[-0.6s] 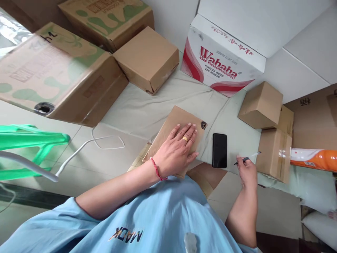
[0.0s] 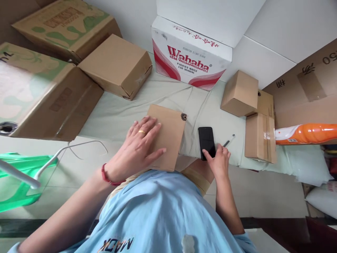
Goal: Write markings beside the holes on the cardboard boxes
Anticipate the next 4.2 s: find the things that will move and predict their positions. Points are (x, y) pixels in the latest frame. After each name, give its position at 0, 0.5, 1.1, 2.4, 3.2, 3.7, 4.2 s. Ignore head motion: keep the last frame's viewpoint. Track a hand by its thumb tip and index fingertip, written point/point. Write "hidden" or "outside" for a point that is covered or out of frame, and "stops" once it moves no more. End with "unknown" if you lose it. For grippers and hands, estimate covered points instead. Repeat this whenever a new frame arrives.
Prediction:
black smartphone: (207, 143) (205, 139) (202, 138) (207, 144) (211, 145) stops
wide plain cardboard box: (163, 137) (172, 137) (173, 138) (173, 137) (167, 135) (161, 135) (91, 117)
left hand: (165, 149)/(163, 125) (169, 169)/(176, 143) (171, 169)/(176, 143) (171, 169)/(175, 142) (177, 158)/(170, 133) (157, 143)/(148, 143) (77, 130)/(24, 110)
right hand: (205, 148)/(218, 143) (200, 145)/(214, 140) (200, 143)/(213, 142) (203, 146)/(216, 144) (209, 151)/(214, 146) (178, 154)/(179, 136) (113, 163)/(118, 133)

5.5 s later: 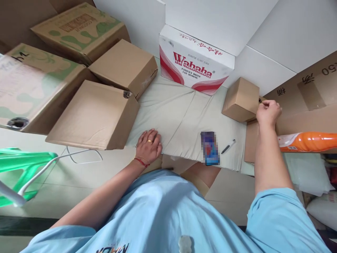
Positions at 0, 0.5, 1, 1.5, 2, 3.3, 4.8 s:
medium plain cardboard box: (241, 100) (244, 100) (247, 98) (184, 130) (184, 135) (184, 138) (189, 122)
left hand: (160, 144)/(162, 137) (159, 144)/(162, 138) (161, 143)/(163, 138) (156, 141)/(163, 132) (163, 142)/(166, 142) (153, 139)/(176, 146) (169, 140)/(168, 129)

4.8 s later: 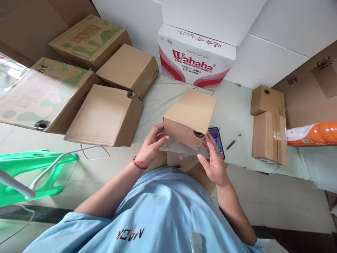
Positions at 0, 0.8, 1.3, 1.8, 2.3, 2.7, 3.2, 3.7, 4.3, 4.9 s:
ballpoint pen: (233, 142) (233, 142) (236, 136) (242, 135) (212, 130) (209, 128) (211, 132) (215, 130) (216, 126) (235, 146)
medium plain cardboard box: (190, 118) (174, 141) (174, 137) stops
left hand: (171, 136)/(170, 126) (160, 141)/(163, 131) (191, 147)/(193, 135) (190, 146)/(192, 135) (190, 146)/(192, 134) (190, 147)/(192, 133) (190, 147)/(192, 133) (190, 147)/(192, 133) (193, 152)/(191, 134) (191, 160)/(192, 139)
right hand: (198, 155)/(204, 136) (225, 144)/(229, 138) (232, 140)/(235, 144) (233, 134)/(233, 133) (201, 127)/(201, 126) (200, 128)/(200, 127) (204, 132)/(202, 134) (211, 131)/(209, 134) (219, 124)/(219, 127) (237, 143)/(242, 148)

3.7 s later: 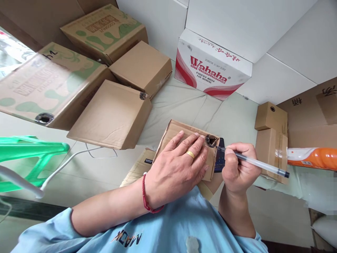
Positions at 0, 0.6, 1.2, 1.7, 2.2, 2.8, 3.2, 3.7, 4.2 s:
ballpoint pen: (253, 162) (259, 159) (241, 160) stops
black smartphone: (220, 155) (220, 155) (220, 155) (220, 154) (219, 154) (250, 154) (251, 136) (243, 134) (242, 132)
medium plain cardboard box: (187, 150) (188, 151) (187, 148) (194, 151) (195, 152) (214, 106) (209, 108) stops
left hand: (207, 163)/(208, 148) (209, 169)/(207, 149) (205, 176)/(207, 153) (197, 177)/(206, 157) (177, 159)/(198, 135) (209, 125)/(220, 115) (212, 128)/(222, 123) (212, 127)/(220, 124) (212, 127)/(219, 125)
right hand: (228, 148)/(225, 150) (239, 144)/(236, 146) (241, 156)/(244, 161) (210, 160)/(226, 155) (210, 159)/(222, 154) (231, 154)/(247, 150) (217, 136)/(250, 131) (214, 135)/(245, 132) (215, 135)/(244, 132)

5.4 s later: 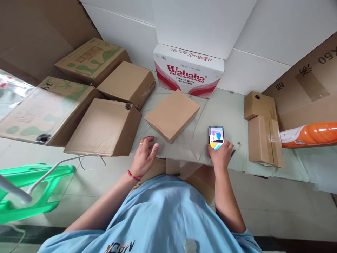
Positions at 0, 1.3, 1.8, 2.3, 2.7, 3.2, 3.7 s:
medium plain cardboard box: (172, 115) (176, 117) (124, 56) (105, 65) stops
left hand: (158, 144)/(156, 140) (163, 126)/(158, 127) (100, 76)/(108, 75) (144, 102)/(127, 84) (172, 117)/(169, 110) stops
right hand: (209, 145)/(222, 140) (189, 136)/(189, 125) (188, 146)/(185, 143) (184, 149)/(181, 149) (201, 157)/(197, 156) (251, 152)/(280, 155) (252, 155)/(278, 151)

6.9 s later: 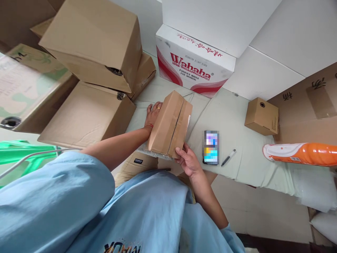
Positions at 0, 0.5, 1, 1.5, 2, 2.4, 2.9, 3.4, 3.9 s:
narrow taped cardboard box: (170, 125) (186, 128) (184, 129) (188, 135) (194, 134) (202, 138) (182, 145) (187, 144) (179, 147)
left hand: (161, 113)/(166, 104) (167, 114)/(168, 108) (167, 114)/(168, 107) (168, 114)/(168, 109) stops
right hand: (176, 148)/(175, 142) (185, 150)/(201, 138) (186, 153)/(199, 143) (202, 152)/(195, 150) (213, 150)/(192, 149) (212, 158)/(187, 155) (189, 168)/(188, 152) (188, 169)/(202, 152) (199, 164)/(202, 155)

